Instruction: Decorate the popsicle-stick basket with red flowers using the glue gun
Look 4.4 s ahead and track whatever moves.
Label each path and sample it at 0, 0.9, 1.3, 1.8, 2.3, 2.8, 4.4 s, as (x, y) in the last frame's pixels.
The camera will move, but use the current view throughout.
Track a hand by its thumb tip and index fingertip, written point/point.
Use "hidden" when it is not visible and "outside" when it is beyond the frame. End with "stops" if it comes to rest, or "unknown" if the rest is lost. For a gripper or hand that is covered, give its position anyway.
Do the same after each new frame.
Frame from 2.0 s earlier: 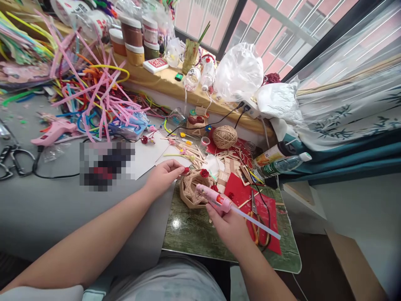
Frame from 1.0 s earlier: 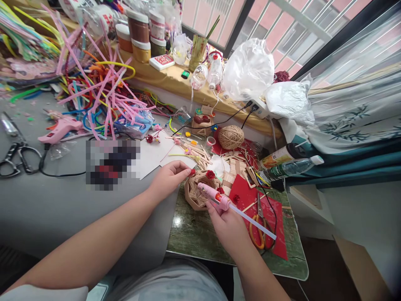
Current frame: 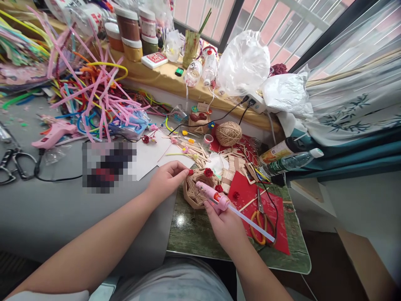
pink hot glue gun: (215, 196) (214, 200) (213, 200) (214, 199) (231, 206) (237, 208) (229, 208)
small red flower: (190, 172) (192, 173) (192, 173) (191, 173) (195, 176) (197, 178) hidden
left hand: (191, 170)/(189, 172) (191, 170)/(190, 173) (191, 171)/(190, 173) (191, 171)/(190, 173) (194, 176)/(194, 177) (193, 181)/(197, 180) (200, 178)/(202, 168)
right hand: (207, 201)/(204, 187) (206, 202)/(206, 203) (206, 203)/(204, 202) (207, 202)/(206, 203) (218, 207)/(215, 198) (223, 209)/(221, 201) (219, 210)/(215, 207)

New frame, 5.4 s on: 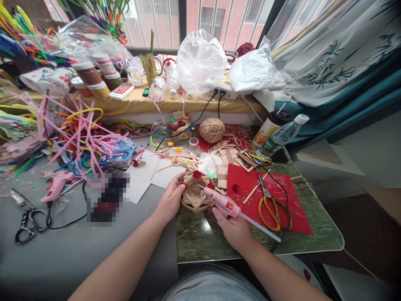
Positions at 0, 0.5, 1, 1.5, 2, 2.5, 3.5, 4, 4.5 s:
pink hot glue gun: (224, 203) (251, 189) (251, 193) (243, 197) (239, 200) (237, 200) (237, 195) (237, 193) (236, 191)
small red flower: (211, 186) (211, 186) (207, 180) (203, 175) (206, 179) (206, 179) (202, 176) stops
left hand: (185, 184)/(188, 173) (176, 184)/(180, 181) (218, 185)/(220, 183) (207, 181)/(204, 172) (211, 187)/(208, 176) (211, 187)/(208, 176) (204, 180)/(207, 173) (204, 181)/(210, 173) (203, 181)/(206, 173)
right hand: (213, 208)/(212, 203) (240, 192)/(234, 193) (242, 194)/(237, 193) (232, 198)/(227, 197) (228, 201)/(222, 195) (227, 202)/(220, 193) (230, 199)/(227, 198) (231, 198)/(223, 189) (233, 197)/(225, 188)

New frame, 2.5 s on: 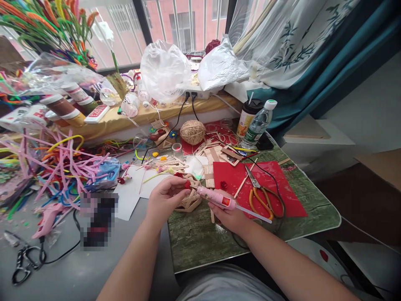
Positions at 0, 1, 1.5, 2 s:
pink hot glue gun: (219, 199) (220, 194) (218, 192) (216, 191)
left hand: (190, 192)/(186, 182) (183, 186)/(185, 178) stops
right hand: (209, 203)/(203, 195) (214, 199)/(212, 198) (214, 198)/(205, 190) (213, 198)/(204, 190)

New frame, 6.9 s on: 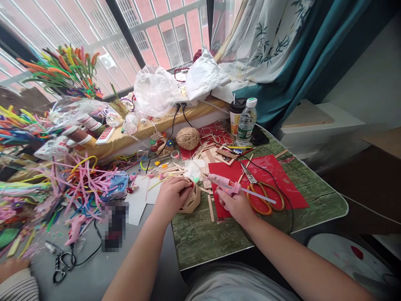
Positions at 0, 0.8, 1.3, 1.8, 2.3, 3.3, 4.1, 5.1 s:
pink hot glue gun: hidden (252, 171) (250, 172) (235, 183) (205, 203) (199, 205) (201, 206) (204, 206)
small red flower: hidden hidden (224, 224) (166, 208) (169, 206) (172, 206) stops
left hand: (192, 187)/(193, 186) (222, 191)/(222, 184) (224, 228)/(228, 223) (172, 214)/(169, 203) (169, 212)/(169, 201) (170, 212)/(171, 202) (172, 212)/(172, 201) (173, 209)/(173, 200)

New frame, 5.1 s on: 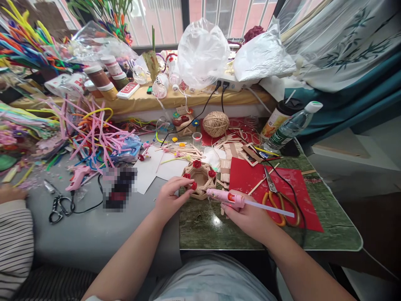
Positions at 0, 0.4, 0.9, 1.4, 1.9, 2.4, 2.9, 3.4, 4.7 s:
pink hot glue gun: (228, 198) (227, 198) (227, 200) (228, 200) (228, 201) (229, 201) (233, 201) (249, 195) (247, 192)
small red flower: (194, 186) (196, 186) (194, 186) (197, 188) (199, 189) (201, 191) (203, 191) stops
left hand: (191, 191)/(195, 181) (194, 190)/(197, 181) (192, 191)/(196, 181) (194, 193)/(201, 183) (194, 194)/(203, 186) (195, 196)/(207, 188) (200, 194)/(207, 189) (199, 196)/(203, 192) (202, 195)/(207, 192)
right hand: (223, 204)/(221, 208) (223, 204)/(219, 206) (224, 206)/(223, 211) (225, 207)/(219, 206) (225, 208)/(217, 203) (225, 209)/(218, 204) (225, 206)/(218, 197) (238, 198)/(236, 203) (237, 195)/(234, 201)

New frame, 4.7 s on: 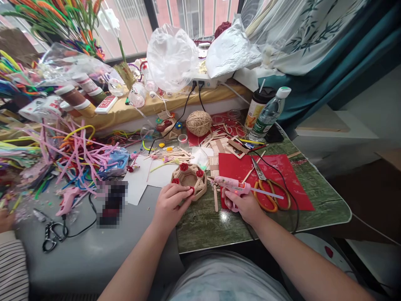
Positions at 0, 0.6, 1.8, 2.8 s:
left hand: (192, 197)/(194, 193) (191, 197)/(195, 192) (188, 198)/(188, 188) (187, 201)/(191, 189)

